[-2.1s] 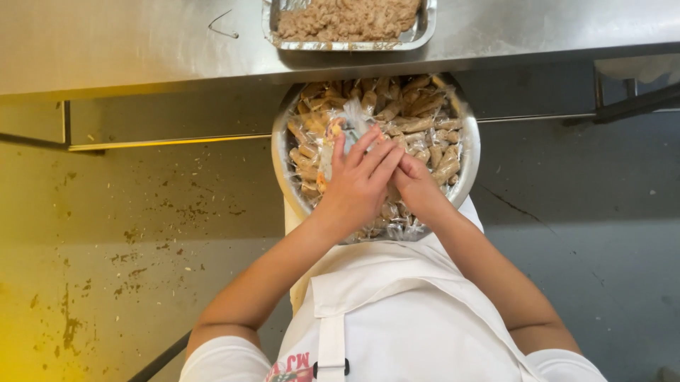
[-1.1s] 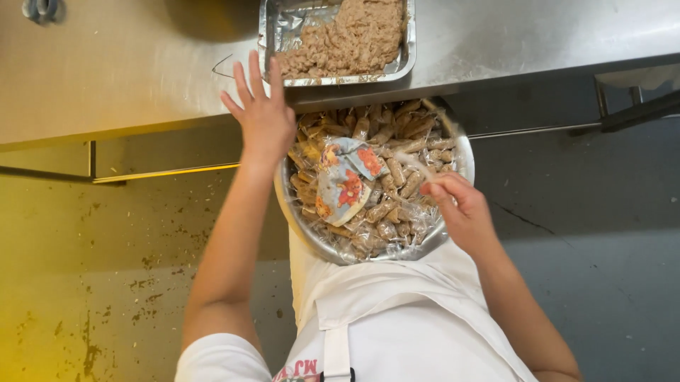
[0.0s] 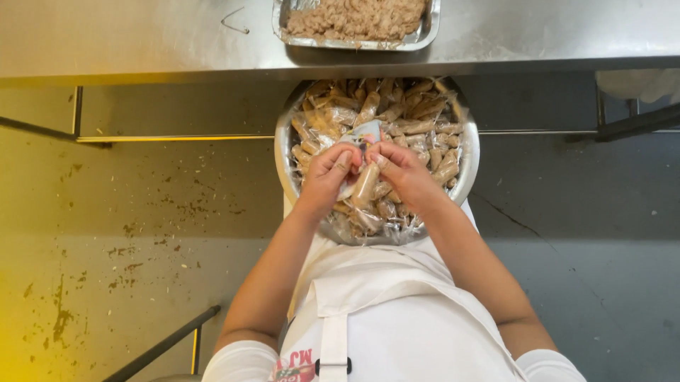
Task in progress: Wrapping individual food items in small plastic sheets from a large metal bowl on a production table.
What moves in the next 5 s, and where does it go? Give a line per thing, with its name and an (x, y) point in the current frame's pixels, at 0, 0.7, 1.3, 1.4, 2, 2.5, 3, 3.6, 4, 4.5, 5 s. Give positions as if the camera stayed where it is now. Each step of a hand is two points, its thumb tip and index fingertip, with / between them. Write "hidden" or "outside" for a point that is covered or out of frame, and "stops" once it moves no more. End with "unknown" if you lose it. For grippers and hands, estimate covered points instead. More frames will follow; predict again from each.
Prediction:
light blue cartoon-print cloth: (358, 144) (358, 144) (358, 144) (358, 144) (369, 151) (392, 172) (362, 171) (351, 112) stops
sausage in clear plastic sleeve: (365, 184) (375, 191) (376, 196) (378, 197) (392, 191) (391, 193) (388, 174) hidden hidden hidden hidden
sausage in clear plastic sleeve: hidden hidden hidden hidden hidden hidden hidden (431, 196) (412, 193) (396, 200) (404, 188)
left hand: (352, 150)/(362, 162) (369, 182)/(371, 183) (377, 192)/(380, 185) (377, 189)/(380, 187) (366, 150)/(364, 134) (394, 180)/(394, 155) (358, 132)/(355, 127) (365, 41)/outside (422, 144)/(431, 142) (393, 141)/(398, 158) (382, 140)/(398, 140)
right hand: (369, 153)/(365, 162) (377, 182)/(374, 176) (380, 194)/(380, 190) (381, 193)/(378, 192) (393, 170)/(383, 170) (386, 176)/(380, 182) (389, 169)/(381, 167) (436, 188)/(432, 186) (414, 157)/(407, 147) (397, 174)/(389, 178) (402, 162)/(390, 178)

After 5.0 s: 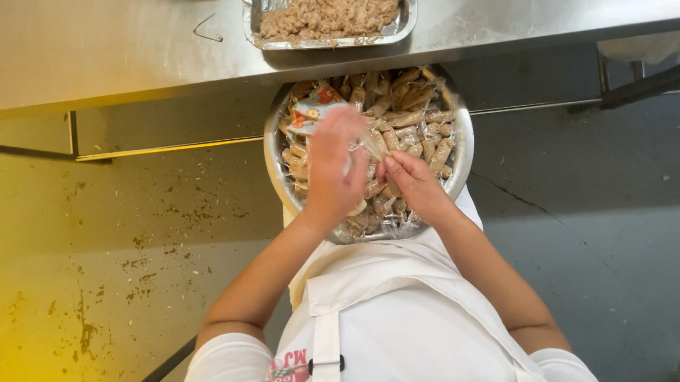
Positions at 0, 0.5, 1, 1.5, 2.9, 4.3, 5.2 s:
light blue cartoon-print cloth: (312, 119) (312, 119) (312, 119) (312, 119) (312, 119) (312, 119) (356, 177)
bent metal safety pin: (204, 30) (204, 30) (234, 60) (265, 93) (213, 52) stops
sausage in clear plastic sleeve: (391, 185) (375, 181) (374, 187) (386, 154) (363, 152) (358, 198) (358, 180)
left hand: (360, 142)/(376, 140) (365, 143)/(378, 159) (216, 43)/(201, 23) (261, 85)/(264, 84) (389, 179)/(399, 189) (356, 187)/(357, 184) (355, 166)/(351, 155)
right hand: (387, 158)/(376, 176) (375, 166)/(356, 170) (366, 173)/(359, 183) (408, 133)/(398, 137) (388, 135)/(385, 139) (362, 191)/(358, 189) (363, 172)/(360, 176)

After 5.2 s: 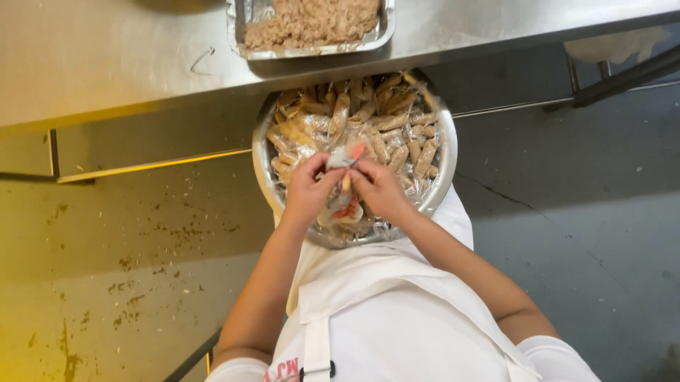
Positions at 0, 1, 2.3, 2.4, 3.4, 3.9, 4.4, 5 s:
light blue cartoon-print cloth: (344, 178) (304, 148) stops
sausage in clear plastic sleeve: hidden (367, 161) (372, 191) (374, 192) (463, 163) (375, 160) (358, 169) (356, 173)
left hand: (343, 169)/(339, 158) (304, 94)/(311, 73) (358, 169)/(372, 158) (368, 176)/(378, 166) (310, 53)/(305, 7) (367, 144)/(380, 149) (347, 146)/(358, 161) (204, 83)/(199, 73)
right hand: (351, 175)/(348, 179) (365, 155)/(374, 155) (368, 185)/(364, 190) (371, 180)/(365, 188) (475, 140)/(457, 158) (375, 150)/(373, 156) (374, 144)/(368, 151) (375, 160)/(370, 155)

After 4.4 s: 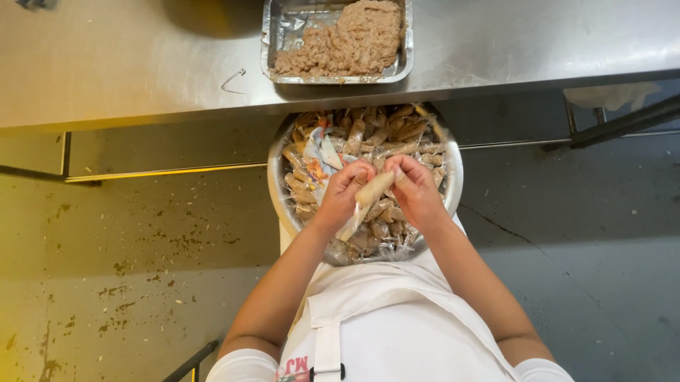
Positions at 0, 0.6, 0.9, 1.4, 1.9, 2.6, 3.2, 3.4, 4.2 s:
light blue cartoon-print cloth: (325, 164) (325, 164) (325, 164) (325, 164) (325, 164) (344, 193) (340, 203) (360, 174) (376, 178)
sausage in clear plastic sleeve: (374, 189) (370, 193) (373, 172) (372, 202) (367, 206) (376, 210) (378, 215) (395, 194) hidden
left hand: (366, 166)/(375, 181) (237, 99)/(234, 90) (362, 172)/(366, 165) (371, 198)/(372, 198) (364, 198)/(364, 196) (334, 172)/(334, 166) (316, 145)/(327, 172) (349, 152)/(351, 140) (381, 204)/(385, 197)
right hand: (391, 166)/(384, 173) (389, 182)/(384, 177) (391, 167)/(389, 164) (383, 195)/(385, 185) (370, 200)/(368, 199) (376, 188)/(372, 185) (381, 209)/(379, 213) (402, 171)/(393, 170) (428, 177)/(436, 164)

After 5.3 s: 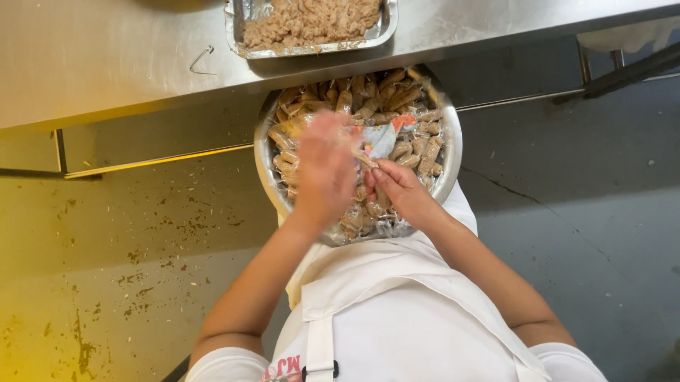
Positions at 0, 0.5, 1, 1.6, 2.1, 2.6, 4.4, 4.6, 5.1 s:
sausage in clear plastic sleeve: (381, 191) (392, 183) (408, 167) (341, 180) (358, 183) (374, 200) hidden hidden hidden
sausage in clear plastic sleeve: hidden hidden hidden hidden hidden hidden (378, 161) (379, 165) (374, 195)
left hand: (351, 151)/(363, 143) (384, 175)/(382, 166) (311, 95)/(300, 47) (332, 153)/(342, 165) (355, 175)/(354, 176) (371, 198)/(374, 194) unknown
right hand: (374, 171)/(367, 185) (397, 178)/(397, 184) (430, 158)/(419, 158) (353, 163)/(352, 159) (360, 177)/(360, 171) (376, 196)/(376, 192) (386, 178)/(385, 174) (380, 154)/(380, 157) (366, 173)/(360, 184)

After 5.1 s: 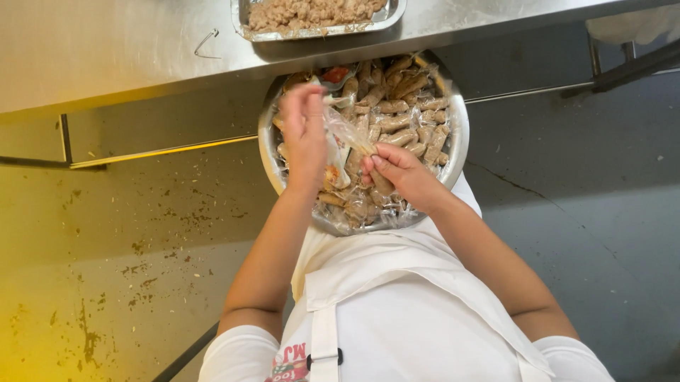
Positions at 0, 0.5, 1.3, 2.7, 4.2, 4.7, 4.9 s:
sausage in clear plastic sleeve: (379, 179) (381, 182) (387, 149) (367, 172) (371, 174) (385, 172) (376, 165)
left hand: (323, 98)/(337, 99) (376, 173)/(373, 166) (348, 138)/(347, 113) (363, 166)/(362, 163) (366, 168)/(370, 162) (370, 145)/(373, 145) (363, 125)/(363, 118)
right hand: (372, 157)/(365, 168) (379, 168)/(380, 177) (382, 140)/(387, 150) (370, 160)/(372, 148) (373, 165)/(372, 156) (376, 152)/(368, 150) (372, 144)/(365, 141)

